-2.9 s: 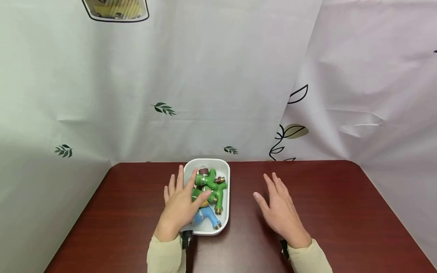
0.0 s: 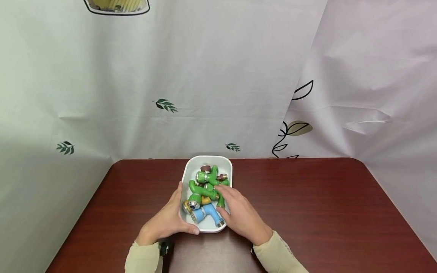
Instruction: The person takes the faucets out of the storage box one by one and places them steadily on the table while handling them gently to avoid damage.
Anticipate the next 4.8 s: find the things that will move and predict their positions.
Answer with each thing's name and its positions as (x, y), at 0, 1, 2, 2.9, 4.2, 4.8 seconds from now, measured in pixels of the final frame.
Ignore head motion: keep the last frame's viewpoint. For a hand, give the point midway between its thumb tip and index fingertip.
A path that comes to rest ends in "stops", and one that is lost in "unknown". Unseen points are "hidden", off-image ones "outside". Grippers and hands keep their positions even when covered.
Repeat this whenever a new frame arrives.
green faucet: (199, 193) (197, 194) (196, 196) (197, 195) (200, 190) (202, 185)
right hand: (211, 200) (202, 204) (203, 201) (203, 203) (207, 197) (209, 193)

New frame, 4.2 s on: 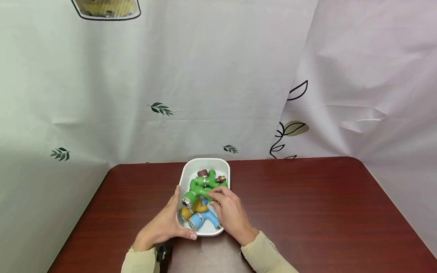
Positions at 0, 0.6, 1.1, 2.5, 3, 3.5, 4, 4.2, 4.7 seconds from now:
green faucet: (197, 193) (199, 188) (202, 181) (222, 169) (229, 166) (236, 164) (242, 164) (243, 165) (246, 169)
right hand: (204, 200) (207, 196) (211, 191) (229, 179) (237, 177) (243, 175) (248, 175) (250, 176) (251, 179)

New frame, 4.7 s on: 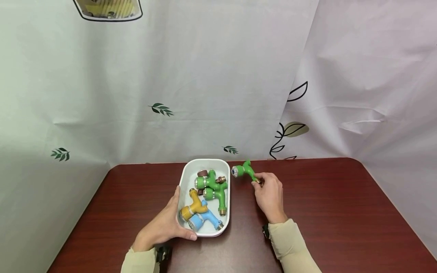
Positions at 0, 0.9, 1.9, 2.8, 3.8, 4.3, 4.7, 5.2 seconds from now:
green faucet: (246, 170) (246, 176) (245, 178) stops
right hand: (251, 180) (250, 184) (250, 188) (249, 192) (246, 183) (237, 182) (226, 187) (211, 196)

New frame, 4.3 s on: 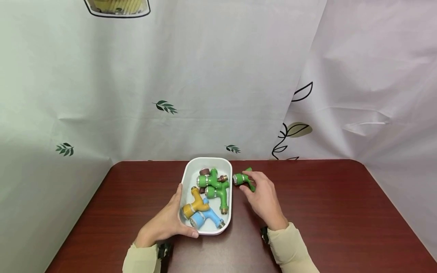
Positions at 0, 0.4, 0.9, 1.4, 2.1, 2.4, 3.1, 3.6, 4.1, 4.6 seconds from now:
right hand: (239, 181) (228, 186) (214, 195) (207, 201) (198, 205) (199, 206) (199, 208) stops

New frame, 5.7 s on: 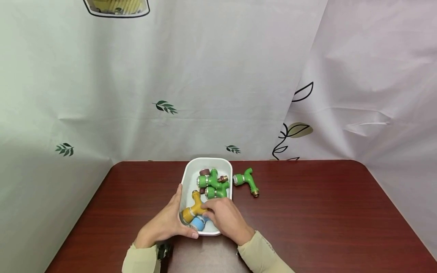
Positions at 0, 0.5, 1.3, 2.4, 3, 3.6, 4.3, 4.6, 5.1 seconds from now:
yellow faucet: (195, 209) (196, 208) (196, 204) (204, 193) (215, 185) (230, 177) (244, 173) (247, 171) (251, 171)
right hand: (198, 215) (198, 212) (199, 209) (207, 199) (218, 191) (233, 183) (247, 177) (250, 177) (255, 176)

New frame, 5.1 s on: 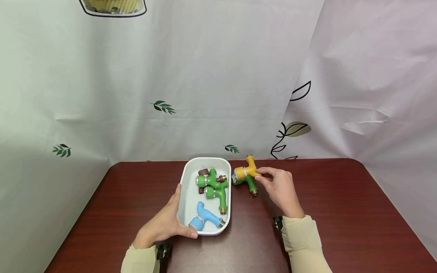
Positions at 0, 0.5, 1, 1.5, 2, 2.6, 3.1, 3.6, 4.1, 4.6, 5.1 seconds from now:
yellow faucet: (250, 171) (256, 170) (261, 171) (263, 173) (265, 174) (267, 175) (268, 177) (269, 178) (270, 179) stops
right hand: (254, 176) (260, 175) (264, 175) (267, 176) (269, 178) (271, 178) (272, 179) (273, 180) (274, 182) (276, 186) (278, 189)

